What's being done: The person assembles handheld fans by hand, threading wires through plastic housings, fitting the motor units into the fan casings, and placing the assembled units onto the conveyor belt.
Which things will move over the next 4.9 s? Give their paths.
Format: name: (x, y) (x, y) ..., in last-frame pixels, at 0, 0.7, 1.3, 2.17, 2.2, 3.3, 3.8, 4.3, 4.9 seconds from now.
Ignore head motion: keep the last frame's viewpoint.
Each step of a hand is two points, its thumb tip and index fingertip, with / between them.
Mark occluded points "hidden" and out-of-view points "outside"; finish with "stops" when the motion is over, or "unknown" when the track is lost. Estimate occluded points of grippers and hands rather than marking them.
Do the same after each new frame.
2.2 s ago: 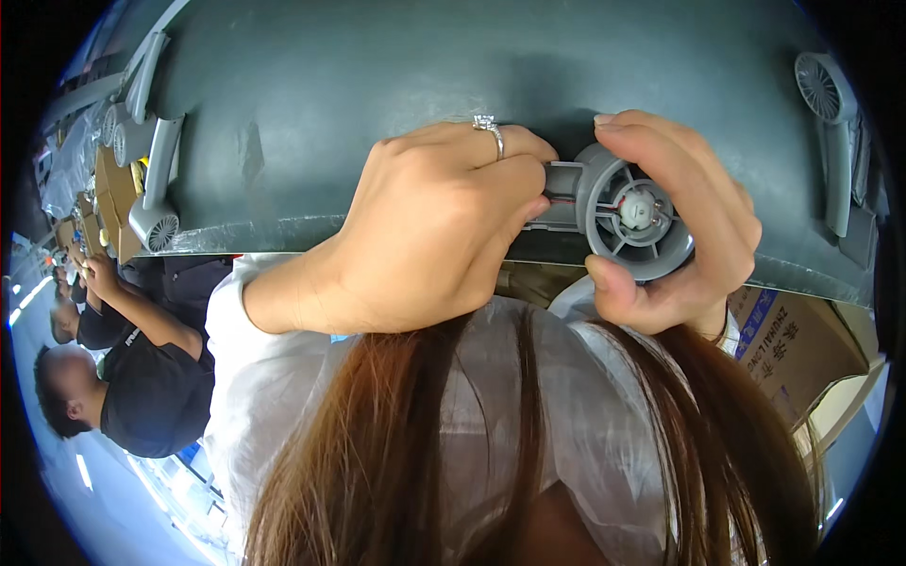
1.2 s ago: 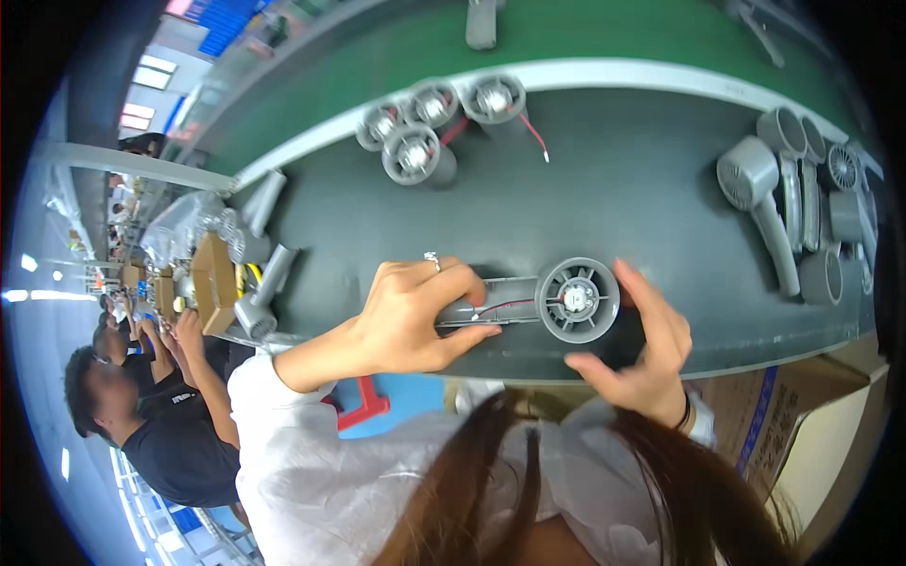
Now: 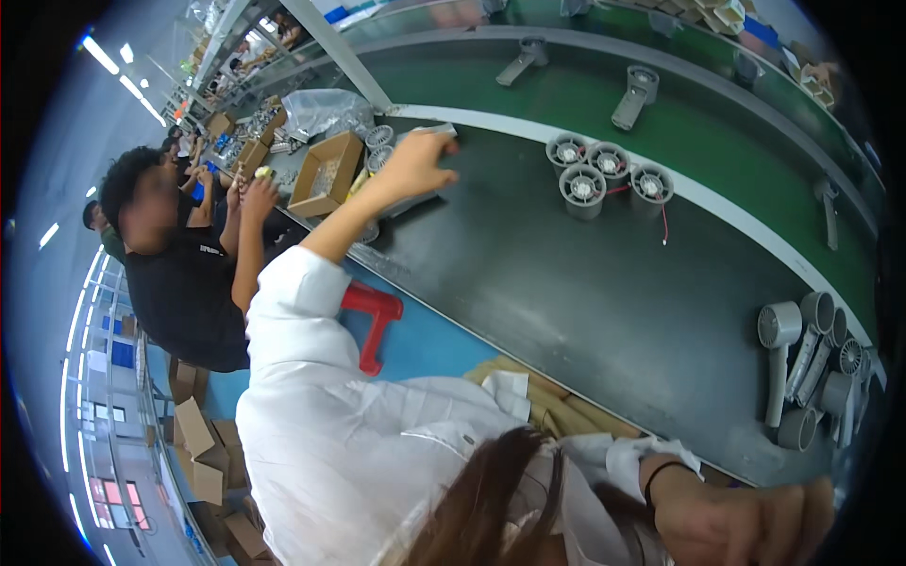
gray fan casing with handle: (396, 212) (477, 219) (606, 272) (617, 297) (622, 297) (630, 297) (630, 301) (639, 284) (632, 274)
round motor unit with red wire: (609, 161) (609, 161) (609, 161) (609, 161) (609, 161) (717, 252) (719, 314) (750, 332) (705, 309)
left hand: (449, 177)/(448, 150) (455, 232)/(468, 216) (558, 274)/(552, 261) (563, 288)/(562, 274) (562, 285)/(563, 274) (585, 306)/(613, 280) (586, 305)/(620, 275) (628, 309)/(650, 262) (654, 301)/(647, 313)

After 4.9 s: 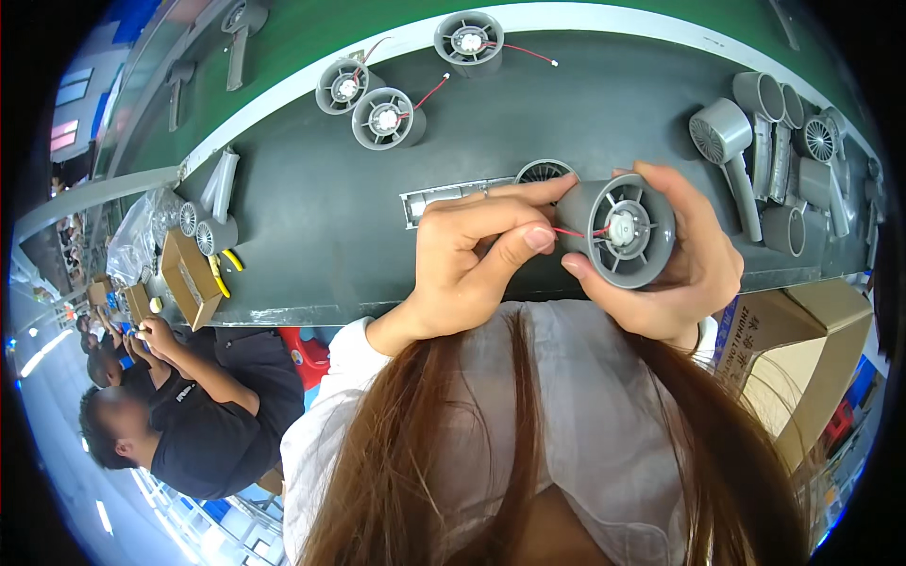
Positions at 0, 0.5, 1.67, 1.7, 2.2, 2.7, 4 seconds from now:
gray fan casing with handle: (495, 188) (495, 188) (495, 188) (495, 188) (495, 188) (495, 188) (511, 212)
round motor unit with red wire: (623, 228) (611, 223) (617, 241) (617, 242) (613, 240) (609, 207) (562, 222)
left hand: (547, 226)/(547, 237) (534, 219)/(543, 234) (530, 242)/(544, 256) (531, 242)/(543, 257) (521, 251)/(532, 268) (494, 222)/(481, 168) (514, 205)/(528, 192)
right hand: (581, 254)/(645, 158) (566, 254)/(595, 198) (555, 284)/(597, 243) (556, 283)/(599, 241) (565, 274)/(597, 232) (576, 221)/(596, 197) (582, 220)/(554, 218)

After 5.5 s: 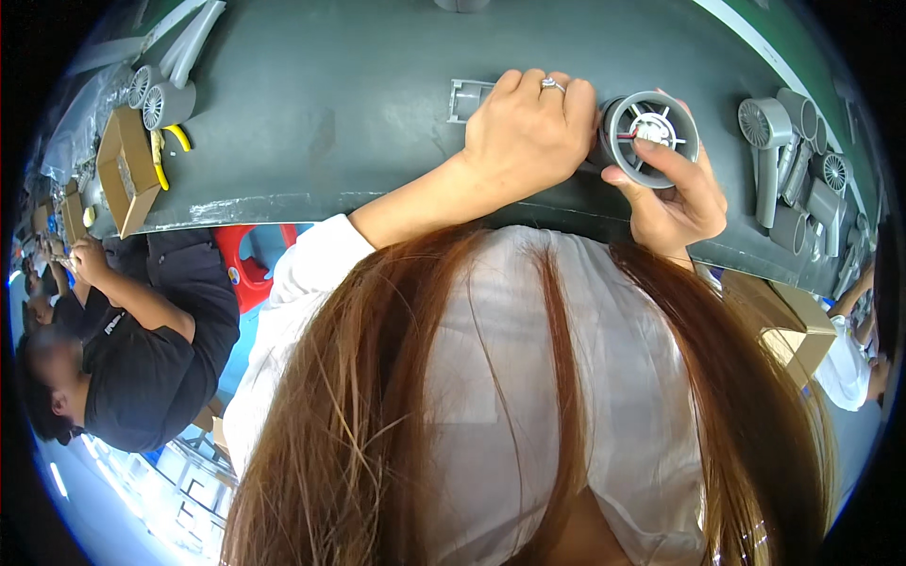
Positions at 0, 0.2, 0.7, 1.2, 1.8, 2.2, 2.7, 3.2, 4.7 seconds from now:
gray fan casing with handle: (595, 130) (595, 125) (597, 118) (593, 115) (589, 122) (585, 122) (589, 131) (588, 138) (571, 125)
round motor unit with red wire: (650, 139) (638, 157) (632, 169) (627, 174) (627, 170) (626, 162) (626, 181) (636, 202) (622, 163)
left hand: (576, 112)/(560, 110) (570, 121)/(553, 118) (565, 131)/(548, 130) (563, 132)/(546, 135) (562, 131)/(545, 132) (562, 133)/(544, 133) (565, 147)/(552, 141) (558, 175)/(563, 158) (550, 170)/(546, 155)
right hand: (591, 165)/(635, 131) (578, 173)/(669, 114) (579, 165)/(655, 118) (593, 150)/(648, 121) (607, 143)/(633, 121) (592, 139)/(639, 116) (577, 160)/(647, 133) (575, 188)/(650, 160) (545, 184)/(628, 117)

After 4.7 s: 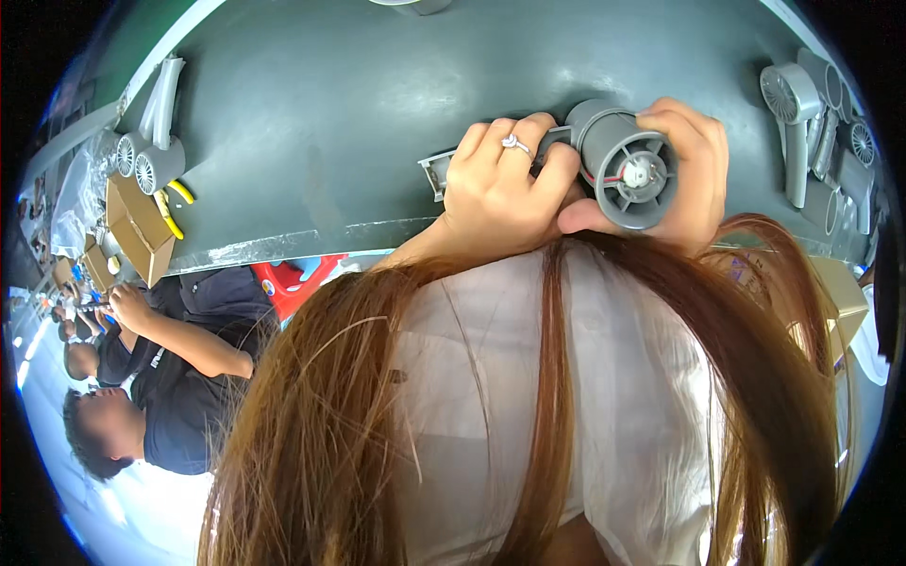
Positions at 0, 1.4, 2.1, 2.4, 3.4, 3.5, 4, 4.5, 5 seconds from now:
gray fan casing with handle: (569, 133) (543, 143) (531, 166) (533, 164) (554, 172) (551, 170) (548, 174) hidden hidden
round motor unit with red wire: (633, 171) (608, 140) (586, 152) (584, 154) (602, 167) (600, 166) (618, 169) hidden hidden
left hand: (557, 172)/(550, 158) (531, 141)/(526, 132) (503, 153)/(501, 152) (504, 166)/(500, 159) (499, 151)/(493, 151) (495, 151)/(490, 152) (485, 160)/(468, 166) unknown
right hand: (549, 202)/(635, 115) (574, 173)/(594, 60) (571, 172)/(568, 69) (571, 159)/(563, 75) (564, 165)/(574, 87) (562, 164)/(573, 86) (555, 171)/(546, 110) (574, 141)/(601, 72) (601, 126)/(623, 72)

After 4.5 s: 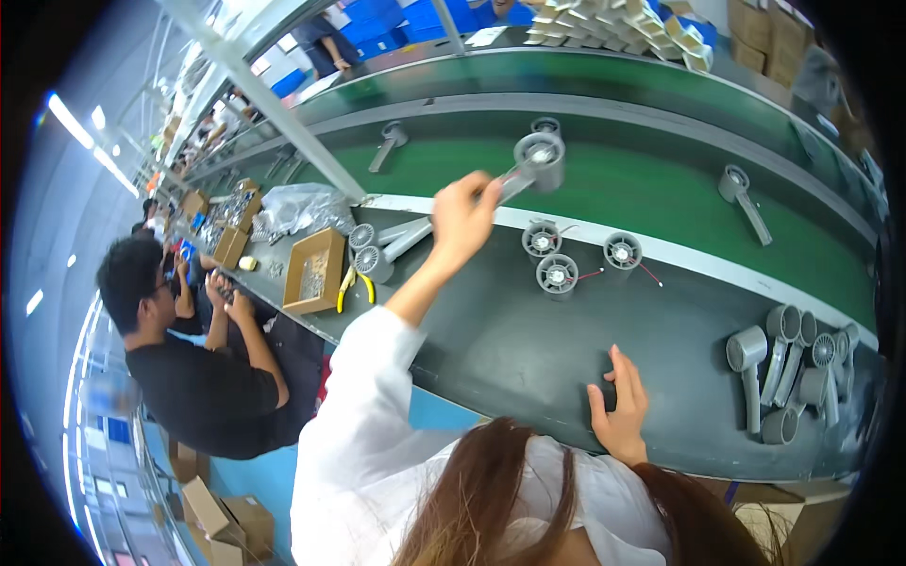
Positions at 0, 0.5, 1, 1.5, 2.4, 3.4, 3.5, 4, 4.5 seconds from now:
gray fan casing with handle: (524, 170) (457, 147) stops
round motor unit with red wire: (539, 153) (467, 134) stops
gray fan casing with handle: (389, 252) (389, 252) (386, 256) (439, 286) (559, 350) (557, 353) (555, 354) (572, 357) (577, 372)
gray fan casing with handle: (379, 236) (379, 236) (379, 236) (379, 236) (379, 236) (437, 276) (443, 291) stops
round motor unit with red wire: (558, 276) (558, 276) (558, 276) (558, 276) (558, 276) (558, 276) (558, 276) (558, 276) (569, 304)
left hand: (501, 185)/(492, 195) (576, 155)/(568, 150) (418, 261)/(416, 232) (457, 293)/(470, 279) (535, 334)/(528, 318) (445, 292)/(463, 276) (456, 308)/(473, 299) (550, 381)/(562, 341) (566, 384)/(573, 355)
right hand: (595, 386)/(616, 348) (613, 384)/(631, 351) (593, 391)/(596, 361) (614, 384)/(620, 355) (583, 376)/(587, 324) (580, 387)/(591, 330) (578, 387)/(588, 330) (557, 311)/(567, 265) (579, 320)/(559, 289)

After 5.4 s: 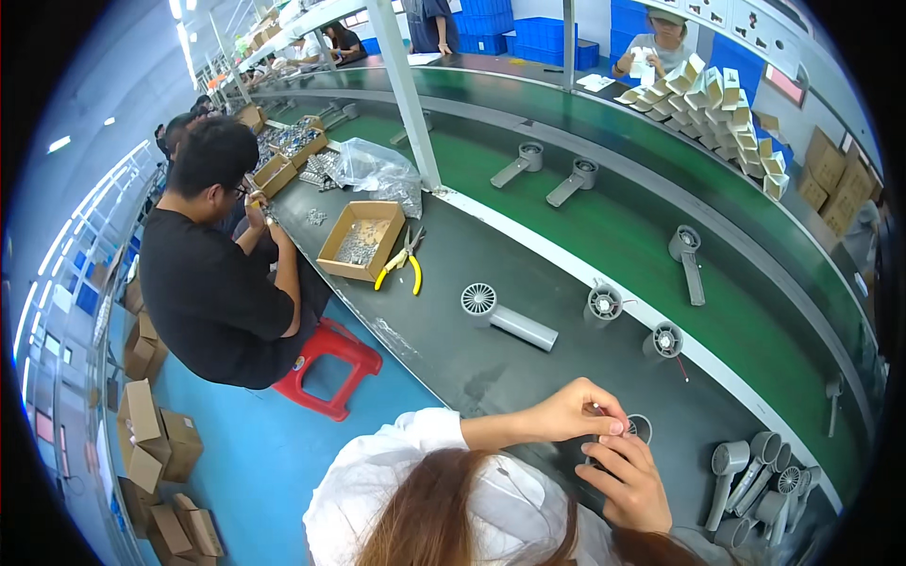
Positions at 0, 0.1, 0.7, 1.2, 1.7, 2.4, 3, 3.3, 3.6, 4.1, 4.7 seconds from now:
round motor unit with red wire: (623, 439) (624, 440) (638, 455) (651, 487) (651, 479) (639, 461) (636, 451) (641, 451) (636, 452) (621, 447) (627, 434)
left hand: (619, 430)/(625, 431) (615, 432)/(618, 433) (620, 429)/(618, 427) (622, 462)/(615, 463) (621, 456)/(614, 460) (601, 437)/(598, 439) (599, 425)/(593, 426) (597, 426)/(590, 424) (597, 427)/(587, 430) (594, 433)/(589, 430) (600, 420)/(596, 415)
right hand: (606, 484)/(587, 473) (606, 487)/(588, 476) (603, 464)/(662, 422) (621, 504)/(671, 462) (621, 498)/(647, 471) (620, 486)/(640, 465) (617, 460)/(637, 455) (620, 463)/(641, 452) (623, 464)/(642, 455) (613, 463)/(628, 455) (614, 449)/(629, 445)

